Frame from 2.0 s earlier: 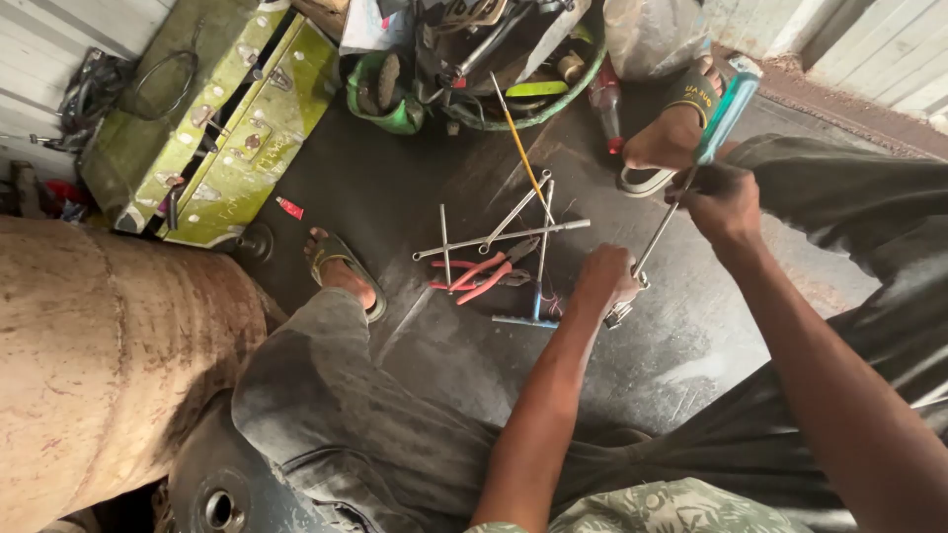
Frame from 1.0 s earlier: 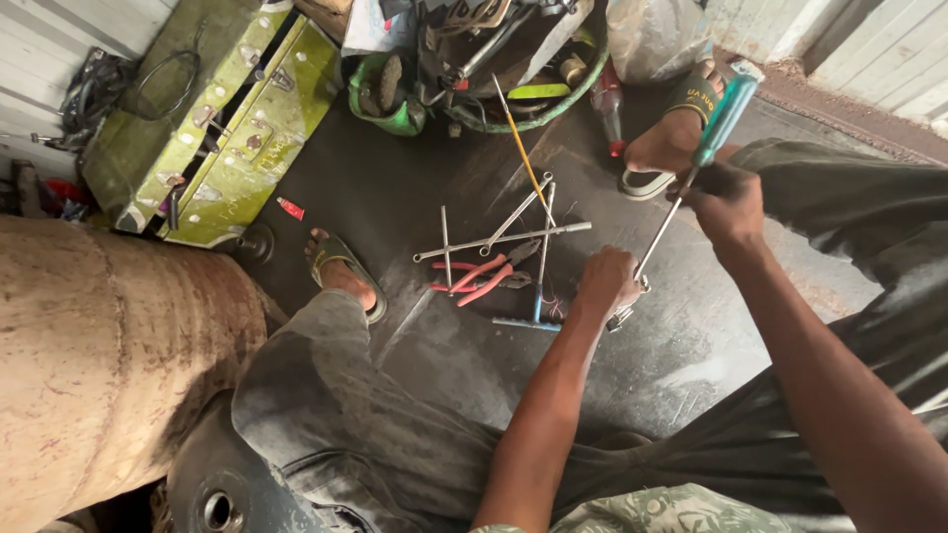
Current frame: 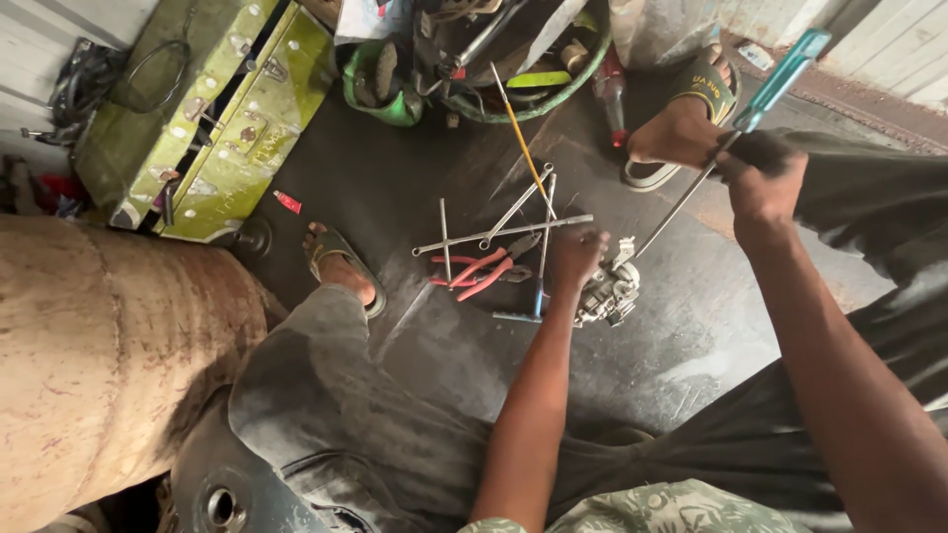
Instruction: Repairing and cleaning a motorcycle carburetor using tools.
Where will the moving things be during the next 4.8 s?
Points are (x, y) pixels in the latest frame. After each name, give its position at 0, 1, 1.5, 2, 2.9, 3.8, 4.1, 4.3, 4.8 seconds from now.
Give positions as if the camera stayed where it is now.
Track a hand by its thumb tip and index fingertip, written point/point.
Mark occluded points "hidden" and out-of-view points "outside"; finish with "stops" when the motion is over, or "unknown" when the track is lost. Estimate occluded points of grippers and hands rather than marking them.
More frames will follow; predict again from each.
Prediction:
long screwdriver with teal handle: (724, 147) (689, 285) stops
small round metal cap: hidden hidden hidden (625, 217) (630, 216) (597, 228) (616, 227) (619, 229) (631, 219)
left hand: (606, 235)/(606, 242) (629, 247)/(610, 246) (622, 219)/(612, 227) (564, 221)/(570, 221) (503, 202)/(563, 192) (556, 208)/(579, 203) (584, 209)/(612, 214) (590, 212)/(617, 215) (594, 214)/(610, 226)
right hand: (723, 158)/(726, 139) (681, 271)/(682, 268) (612, 254)/(608, 216) (614, 231)/(611, 215) (631, 230)/(623, 217) (589, 244)/(582, 232) (604, 237)/(599, 230) (606, 241)/(607, 231) (617, 234)/(616, 227)

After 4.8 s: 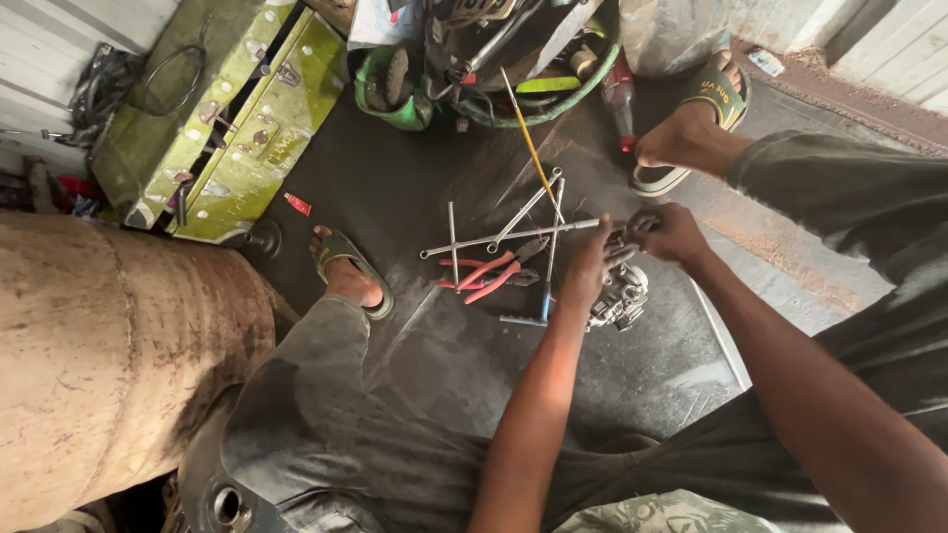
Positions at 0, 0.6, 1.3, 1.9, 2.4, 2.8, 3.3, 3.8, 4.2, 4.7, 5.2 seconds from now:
small flat metal bracket: hidden (608, 255) (622, 263) (634, 271) (637, 274) (636, 275) (639, 246) (601, 217) stops
small round metal cap: (644, 224) hidden hidden hidden hidden hidden hidden hidden hidden (618, 202) (627, 214)
left hand: (607, 218)/(622, 231) (558, 255)/(562, 265) (622, 251)/(602, 246) (619, 263)/(603, 258) (622, 259)/(611, 254) (625, 262)/(612, 255) (589, 242)/(594, 243) (567, 241)/(568, 230) (517, 178)/(513, 168) (545, 198)/(547, 155) (527, 186)/(530, 123)
right hand: (629, 238)/(628, 231) (615, 258)/(613, 234) (642, 265)/(651, 254) (647, 272)/(652, 263) (659, 278)/(655, 268) (655, 281)/(643, 268) (650, 250)/(648, 237) (665, 233)/(663, 221) (655, 146)/(649, 150) (613, 211)/(612, 210) (612, 224)/(619, 213)

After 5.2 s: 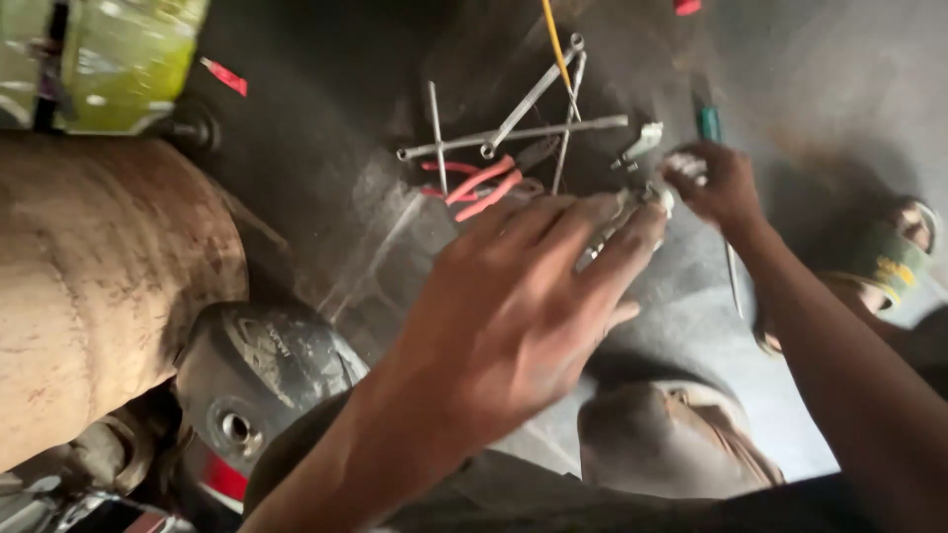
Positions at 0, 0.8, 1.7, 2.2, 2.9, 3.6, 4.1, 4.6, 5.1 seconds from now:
long screwdriver with teal handle: (724, 215) (724, 215) (724, 215) (724, 215) (817, 164) (786, 269) (821, 277) (812, 283) (813, 289)
silver metal carburetor: (630, 219) (644, 205) (668, 191) (668, 191) (668, 191) (664, 234) (675, 232) (675, 227) (677, 224)
small round metal cap: (684, 167) hidden (718, 166) (712, 178) hidden hidden hidden hidden hidden
left hand: (635, 305)/(658, 206) (592, 234)/(595, 175) (613, 263)/(626, 202) (609, 271)/(619, 215) (613, 268)/(623, 215) (658, 266)/(659, 197) (675, 257)/(674, 207) (679, 252)/(672, 201) (679, 253)/(674, 198)
right hand: (664, 181)/(673, 163) (653, 194)/(654, 171) (725, 137)/(726, 156) (710, 186)/(718, 164) (823, 107)/(849, 98) (767, 221)/(825, 196) (818, 237)/(864, 219) (803, 246)/(855, 219) (800, 250)/(854, 222)

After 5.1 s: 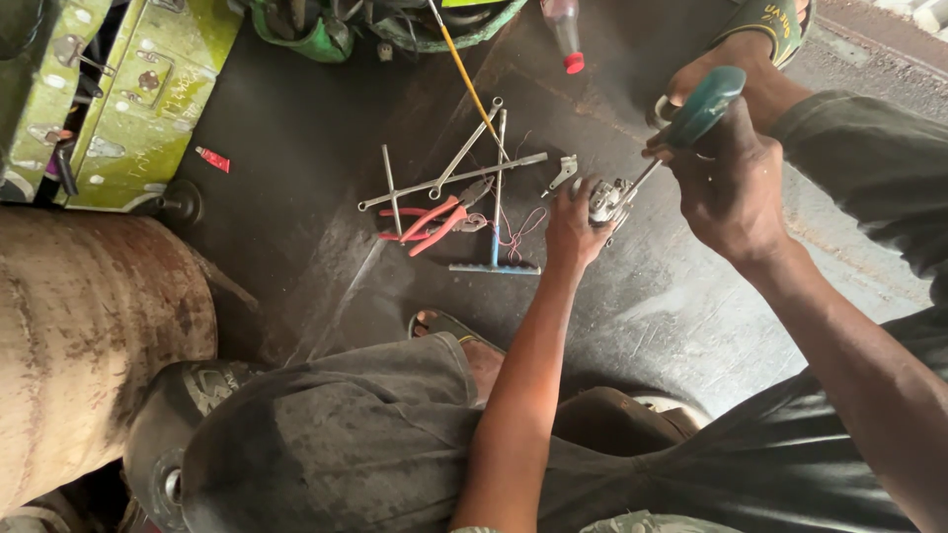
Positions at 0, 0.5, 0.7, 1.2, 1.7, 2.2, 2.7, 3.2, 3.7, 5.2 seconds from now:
long screwdriver with teal handle: (664, 154) (700, 134) (884, 128) outside outside outside outside (719, 129) (683, 156) (664, 171)
silver metal carburetor: (607, 203) (619, 192) (703, 185) (858, 224) (840, 224) (844, 225) (732, 232) (606, 219) (620, 204) (612, 224)
small round metal cap: hidden hidden hidden hidden outside outside outside (736, 153) hidden hidden
left hand: (613, 225)/(598, 176) (636, 201)/(625, 168) (707, 191)/(708, 175) (841, 256)/(880, 197) (848, 253)/(872, 195) (837, 261)/(838, 207) (744, 246)/(750, 190) (620, 241)/(595, 201) (636, 222)/(608, 181) (631, 238)/(602, 206)
right hand: (661, 144)/(687, 109) (684, 169)/(729, 110) (890, 196)/outside outside outside outside outside (683, 122)/(731, 87) (720, 73)/(707, 105) (657, 168)/(665, 179)

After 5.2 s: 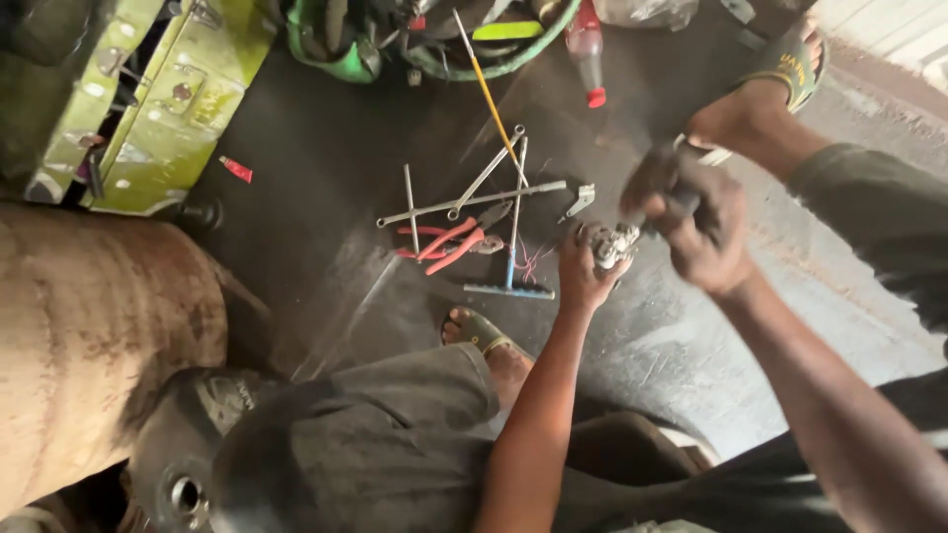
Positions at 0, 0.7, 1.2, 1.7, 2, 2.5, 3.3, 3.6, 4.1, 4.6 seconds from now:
long screwdriver with teal handle: (659, 200) (681, 212) (691, 208) (674, 183) (666, 201) (685, 221) (683, 228) (683, 224) (667, 195) (664, 195)
silver metal carburetor: (612, 246) (617, 236) (640, 261) stops
left hand: (630, 260)/(603, 227) (632, 255)/(599, 211) (643, 227)/(618, 177) (653, 212)/(676, 186) (645, 223)/(650, 208) (685, 247)/(700, 179) (687, 273)/(713, 199) (688, 255)/(696, 199) (686, 225)/(691, 174) (677, 220)/(679, 169)
right hand: (651, 199)/(659, 208) (694, 213)/(689, 179) (713, 200)/(704, 166) (695, 207)/(707, 160) (657, 230)/(665, 202) (672, 254)/(672, 220) (680, 259)/(665, 234) (691, 261)/(667, 229) (678, 235)/(653, 202) (665, 223)/(648, 204)

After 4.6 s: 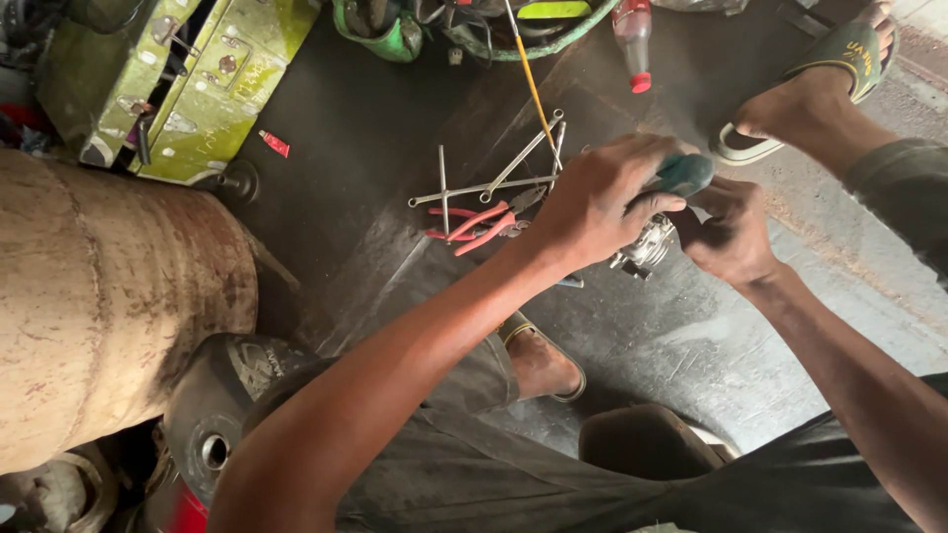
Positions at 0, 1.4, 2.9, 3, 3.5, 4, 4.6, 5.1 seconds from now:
long screwdriver with teal handle: (675, 181) (655, 157) (645, 177) (645, 172) (620, 151) (631, 162) stops
left hand: (684, 203)/(689, 153) (681, 270)/(621, 210) (659, 272)/(622, 222) (652, 275)/(611, 209) (626, 174)/(630, 137) (645, 188)/(618, 126) (636, 192)/(632, 126) (635, 195)/(634, 125)
right hand: (678, 212)/(661, 192) (654, 103)/(649, 123) (650, 138)/(634, 122) (656, 124)/(644, 107) (644, 140)/(625, 104) (646, 203)/(625, 189) (649, 200)/(626, 186) (637, 194)/(619, 177)

